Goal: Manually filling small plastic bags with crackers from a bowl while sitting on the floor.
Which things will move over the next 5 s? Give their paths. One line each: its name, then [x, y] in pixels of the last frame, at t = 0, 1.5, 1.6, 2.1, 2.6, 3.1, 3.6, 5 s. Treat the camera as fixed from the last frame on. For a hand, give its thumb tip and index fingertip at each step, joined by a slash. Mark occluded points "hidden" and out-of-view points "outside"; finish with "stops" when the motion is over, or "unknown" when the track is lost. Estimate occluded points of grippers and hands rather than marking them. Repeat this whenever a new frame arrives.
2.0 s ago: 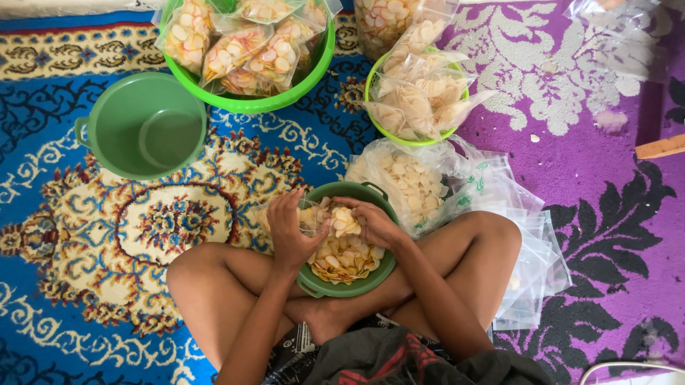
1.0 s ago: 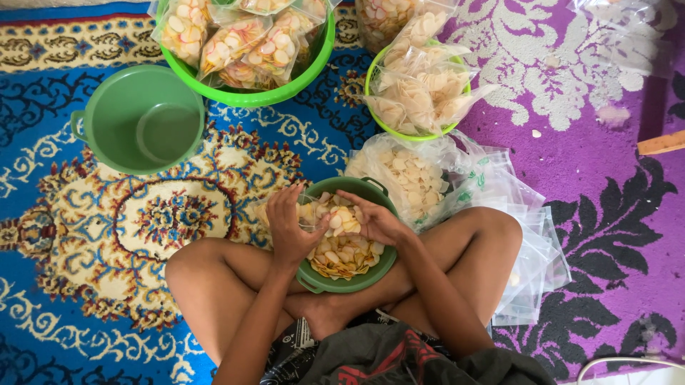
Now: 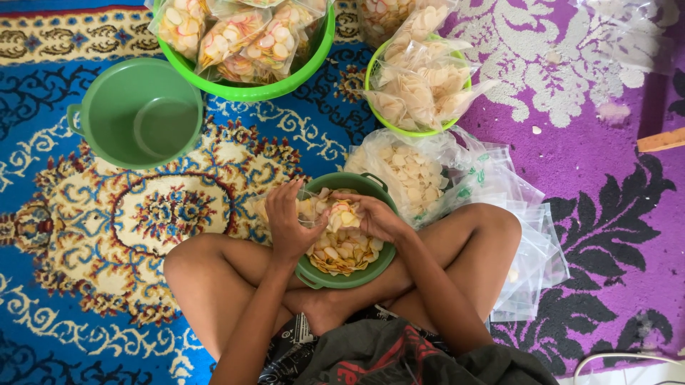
small clear plastic zip bag: [300, 210] [303, 208] [303, 206] [302, 207] [290, 212] [277, 209] [286, 203] [312, 215]
handful of round crackers: [342, 215] [347, 206] [348, 197] [326, 194] [327, 202] [330, 202] [346, 188] [376, 206]
left hand: [330, 209]/[302, 179] [329, 208]/[300, 177] [330, 206]/[298, 175] [337, 203]/[297, 172] [345, 207]/[307, 173] [345, 207]/[314, 173] [329, 204]/[280, 168] [347, 220]/[303, 184]
right hand: [358, 210]/[335, 194] [348, 210]/[338, 189] [347, 201]/[339, 180] [316, 202]/[317, 178] [326, 212]/[317, 187] [338, 207]/[326, 189] [342, 192]/[342, 173] [392, 212]/[365, 183]

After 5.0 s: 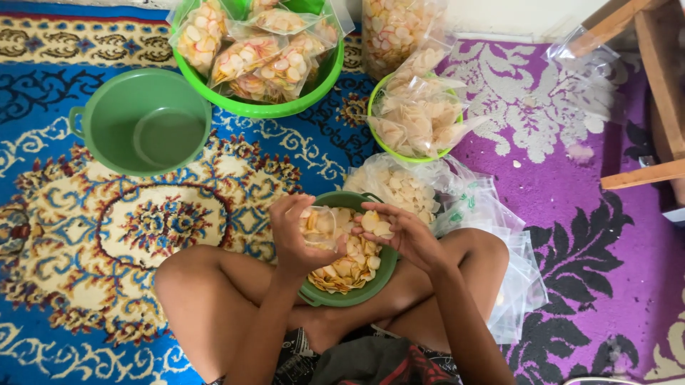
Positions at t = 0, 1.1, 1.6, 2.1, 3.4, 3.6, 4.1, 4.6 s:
small clear plastic zip bag: [318, 227] [270, 224] [271, 222] [274, 220] [287, 218] stops
handful of round crackers: [375, 224] [335, 218] [331, 218] hidden hidden hidden hidden hidden
left hand: [351, 234]/[312, 197] [351, 220]/[320, 187] [348, 219]/[328, 186] [350, 220]/[332, 187] [326, 219]/[270, 189] [319, 213]/[265, 185] stops
right hand: [391, 228]/[365, 202] [359, 219]/[326, 181] [352, 219]/[326, 179] [352, 214]/[327, 183] [346, 200]/[317, 186] [366, 225]/[348, 212] [327, 239]/[315, 216] [339, 237]/[325, 218]

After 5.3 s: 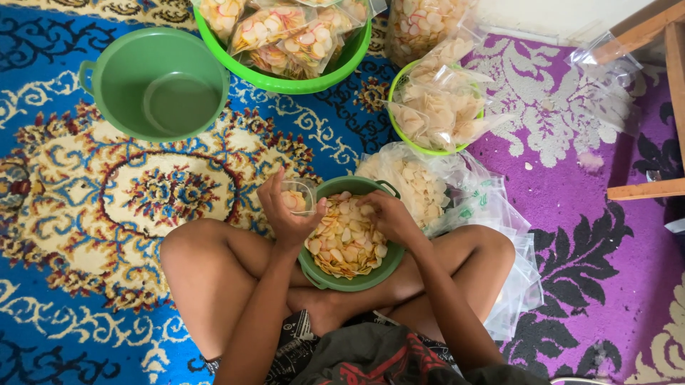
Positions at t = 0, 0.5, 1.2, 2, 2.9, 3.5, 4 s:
handful of round crackers: hidden hidden hidden hidden [340, 239] [348, 212] [349, 213]
left hand: [328, 198]/[282, 169] [329, 197]/[286, 168] [332, 197]/[296, 167] [334, 200]/[301, 167] stops
right hand: [370, 216]/[359, 205] [364, 208]/[354, 199] [345, 241]/[346, 224] [346, 240]/[343, 235] [347, 248]/[337, 234] [351, 218]/[343, 211] [357, 212]/[343, 205]

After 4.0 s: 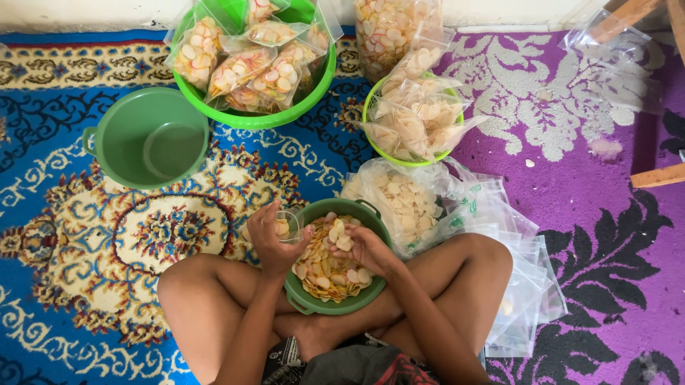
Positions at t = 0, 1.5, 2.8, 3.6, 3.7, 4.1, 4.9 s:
small clear plastic zip bag: [284, 227] [276, 225] [289, 264] [264, 218] [265, 215] [274, 220] [282, 223]
left hand: [311, 225]/[278, 200] [314, 224]/[263, 197] [284, 278]/[268, 227] [273, 226]/[246, 211] [269, 224]/[246, 209] [292, 227]/[268, 200] [300, 227]/[278, 194]
right hand: [347, 233]/[335, 228] [278, 217]/[283, 201] [300, 286]/[290, 244] [362, 283]/[360, 261] [367, 286]/[359, 267] [367, 262]/[359, 250] [372, 259]/[367, 250]

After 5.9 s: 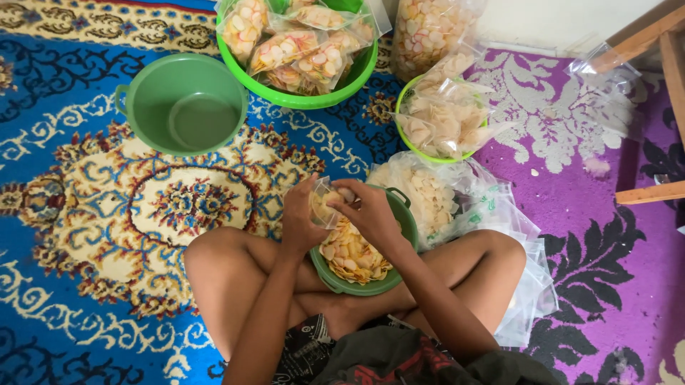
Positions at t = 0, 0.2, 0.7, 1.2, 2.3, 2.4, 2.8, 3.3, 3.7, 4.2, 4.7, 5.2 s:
small clear plastic zip bag: [322, 204] [320, 205] [315, 199] [315, 203] [316, 202] [315, 203] [314, 202] [322, 203] [329, 206] [329, 206] [322, 209] [359, 233]
handful of round crackers: hidden hidden hidden hidden hidden [350, 247] [362, 234] [374, 208] [348, 207] hidden hidden hidden
left hand: [340, 215]/[316, 176] [336, 213]/[315, 173] [338, 210]/[307, 172] [334, 209]/[310, 175] [332, 206]/[309, 173] [331, 206]/[309, 173] [330, 206]/[308, 173] [340, 209]/[318, 174] [344, 216]/[322, 178] [341, 215]/[325, 178] [342, 215]/[317, 180] [348, 245]/[321, 196]
right hand: [332, 204]/[333, 184] [329, 204]/[341, 199] [361, 226]/[360, 221] [345, 258]/[349, 246] [349, 253]/[350, 245] [350, 252]/[352, 244] [365, 243]/[367, 232] [377, 218]/[377, 209] [352, 211]/[351, 200] [339, 211]/[337, 196] [344, 216]/[339, 202] [356, 258]/[366, 212]

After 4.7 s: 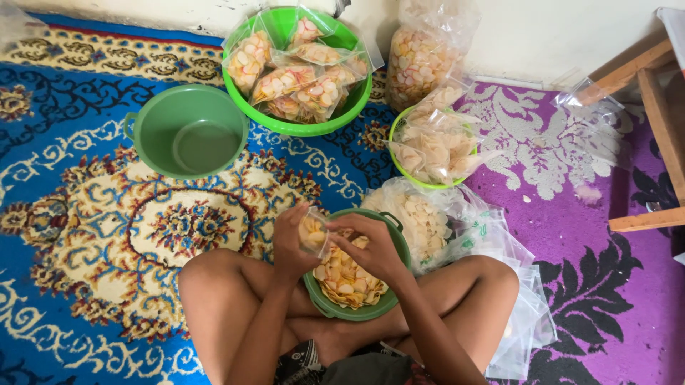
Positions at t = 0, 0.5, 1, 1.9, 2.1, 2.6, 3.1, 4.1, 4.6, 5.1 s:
small clear plastic zip bag: [314, 232] [343, 252] [370, 259] [354, 277] [356, 291] [345, 285] stops
left hand: [333, 237]/[308, 205] [333, 264]/[307, 218] [353, 274]/[352, 238] [344, 257]/[343, 254] [338, 267]/[340, 261] [335, 247]/[327, 252] [329, 244]/[327, 248] [326, 245]/[325, 249] [326, 246]/[326, 248] [331, 250]/[331, 248]
right hand: [332, 237]/[327, 225] [340, 277]/[350, 232] [376, 275]/[371, 230] [359, 257]/[359, 256] [363, 257]/[365, 259] [354, 250]/[353, 248] stops

